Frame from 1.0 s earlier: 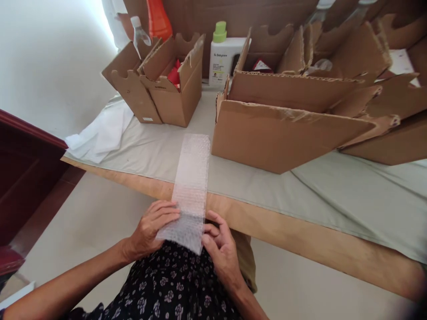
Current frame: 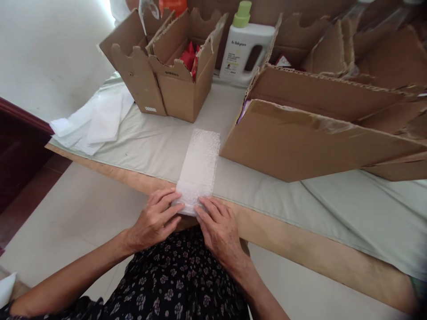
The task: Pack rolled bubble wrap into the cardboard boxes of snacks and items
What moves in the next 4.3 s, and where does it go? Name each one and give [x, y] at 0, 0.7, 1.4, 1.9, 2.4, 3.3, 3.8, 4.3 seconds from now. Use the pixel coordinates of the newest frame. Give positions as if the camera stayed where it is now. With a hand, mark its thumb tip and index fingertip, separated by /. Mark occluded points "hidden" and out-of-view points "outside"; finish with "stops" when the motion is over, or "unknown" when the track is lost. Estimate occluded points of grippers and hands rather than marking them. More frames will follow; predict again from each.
bubble wrap sheet: [198, 172] [197, 173] [198, 176] [198, 182] [194, 199] [234, 225] [301, 188] outside
cardboard box of white and purple packs: [310, 129] [310, 129] [310, 129] [310, 129] [310, 129] [310, 129] [316, 132] [298, 143]
left hand: [176, 212]/[186, 206] [179, 199]/[186, 191] [183, 202]/[187, 189] [182, 188]/[183, 178] [195, 206]/[198, 194] [213, 229]/[233, 227] [265, 121]/[293, 106] [248, 148]/[269, 150]
right hand: [202, 215]/[194, 208] [203, 211]/[195, 204] [206, 205]/[199, 198] [202, 204]/[197, 194] [205, 214]/[201, 206] [245, 233]/[238, 212] unknown

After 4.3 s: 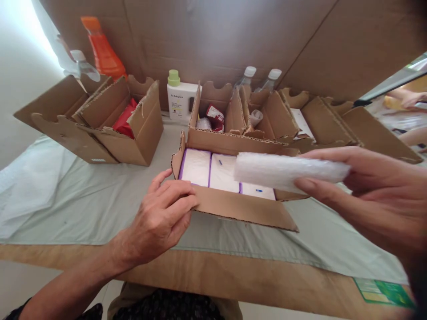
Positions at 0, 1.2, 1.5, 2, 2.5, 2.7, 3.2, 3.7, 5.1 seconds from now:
bubble wrap sheet: [288, 172] [175, 254] [182, 263] [174, 265] [180, 259] [203, 257] [178, 264] [174, 255] [171, 255]
cardboard box of white and purple packs: [230, 182] [233, 174] stops
left hand: [184, 204]/[199, 205] [180, 262]/[173, 259] [170, 282]/[180, 252] [141, 279]/[158, 244] [144, 266]/[143, 263] [133, 245]/[127, 232] [170, 275]/[179, 247] [157, 250]/[152, 220] [141, 248]/[141, 223]
right hand: [299, 173]/[301, 158] [220, 292]/[215, 276] [205, 273]/[207, 252] [223, 236]/[225, 223] [237, 239]/[232, 234] [270, 243]/[266, 237] [190, 293]/[183, 283] [196, 261]/[189, 252] [198, 241]/[204, 247]

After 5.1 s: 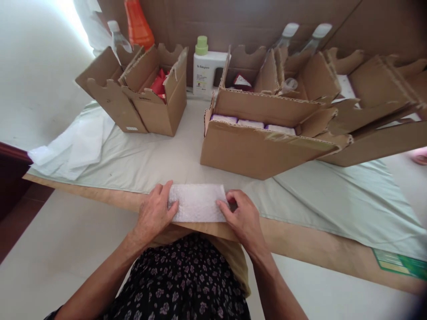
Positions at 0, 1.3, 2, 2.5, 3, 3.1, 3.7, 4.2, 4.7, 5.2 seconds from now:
bubble wrap sheet: [197, 203] [357, 91] [263, 121] [269, 122] [266, 122] [266, 122] [263, 126] [233, 144] [183, 147] [179, 144]
cardboard box of white and purple packs: [263, 137] [263, 137] [263, 137] [263, 137] [263, 137] [263, 137] [262, 141] [236, 154] [184, 147] [180, 143]
left hand: [171, 200]/[169, 182] [217, 108]/[216, 109] [220, 131]/[221, 125] [234, 115]/[237, 120] unknown

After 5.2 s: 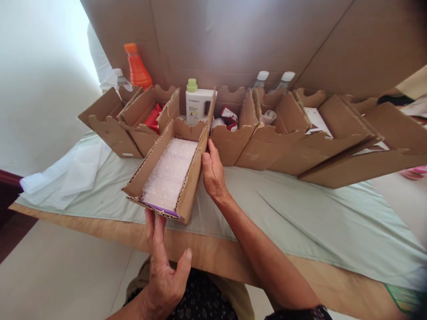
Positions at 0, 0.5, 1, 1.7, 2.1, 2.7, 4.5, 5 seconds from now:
bubble wrap sheet: [169, 173] [179, 150] [191, 119] stops
cardboard box of white and purple packs: [170, 173] [179, 154] [191, 130] [190, 124] stops
cardboard box of red snack bags: [149, 118] [149, 118] [149, 118] [149, 118] [142, 122] [191, 204] [228, 175] [235, 185]
left hand: [185, 246]/[157, 218] [195, 215]/[175, 186] [202, 172]/[191, 147] [147, 206]/[149, 200] [135, 203]/[135, 192] [151, 224]/[144, 203] [174, 180]/[183, 177] [187, 204]/[192, 192]
right hand: [204, 152]/[204, 135] [207, 166]/[200, 160] [211, 165]/[206, 160] [158, 150]/[155, 132] [147, 137]/[142, 141] [278, 210]/[278, 184] [241, 211]/[248, 211] [249, 212]/[251, 209]

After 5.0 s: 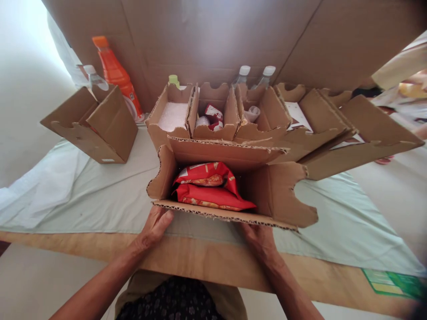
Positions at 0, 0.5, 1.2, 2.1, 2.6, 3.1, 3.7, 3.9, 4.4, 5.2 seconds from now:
cardboard box of red snack bags: [220, 187] [222, 172] [233, 166] stops
bubble wrap sheet: [53, 178] [53, 178] [53, 178] [50, 180] [157, 290] [193, 237] [209, 240] [211, 236] [206, 237] [194, 229]
left hand: [172, 210]/[178, 196] [173, 199]/[176, 197] [180, 212]/[172, 183] [50, 194]/[54, 196] [108, 305]/[115, 281] [137, 250]/[132, 245] [206, 275]/[193, 226] [206, 253]/[202, 236] [169, 232]/[168, 233] [132, 213]/[130, 195]
right hand: [237, 211]/[240, 207] [238, 207]/[244, 204] [249, 206]/[257, 192] [256, 201]/[264, 187] [196, 261]/[194, 216] [236, 238]/[227, 240] [240, 242]/[229, 237] [242, 245]/[229, 238] [245, 246]/[230, 238] [260, 253]/[246, 242]

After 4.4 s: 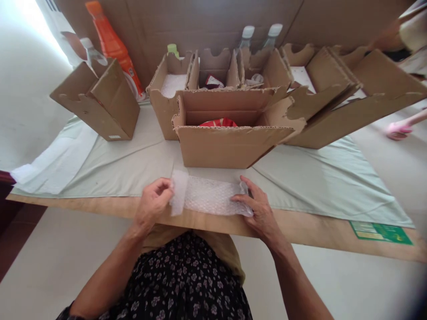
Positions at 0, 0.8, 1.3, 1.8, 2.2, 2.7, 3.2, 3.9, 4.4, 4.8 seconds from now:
bubble wrap sheet: [209, 196] [199, 189] [182, 187] [211, 184] [212, 186] [214, 184] [210, 188] [165, 193] [160, 171] [160, 171]
left hand: [175, 190]/[175, 192] [143, 176]/[139, 163] [144, 162]/[143, 148] [162, 183]/[165, 180] [193, 194]/[200, 188] [194, 197]/[197, 190] [167, 179]/[166, 176] [157, 201]/[165, 190] [154, 199]/[152, 181] [156, 200]/[149, 181]
right hand: [244, 206]/[231, 200] [258, 209]/[244, 200] [219, 218]/[208, 214] [276, 192]/[259, 187] [219, 195]/[211, 187] [274, 188]/[273, 182] [258, 192]/[261, 193] [185, 227]/[180, 223] [179, 196]/[182, 180] [184, 202]/[174, 199]

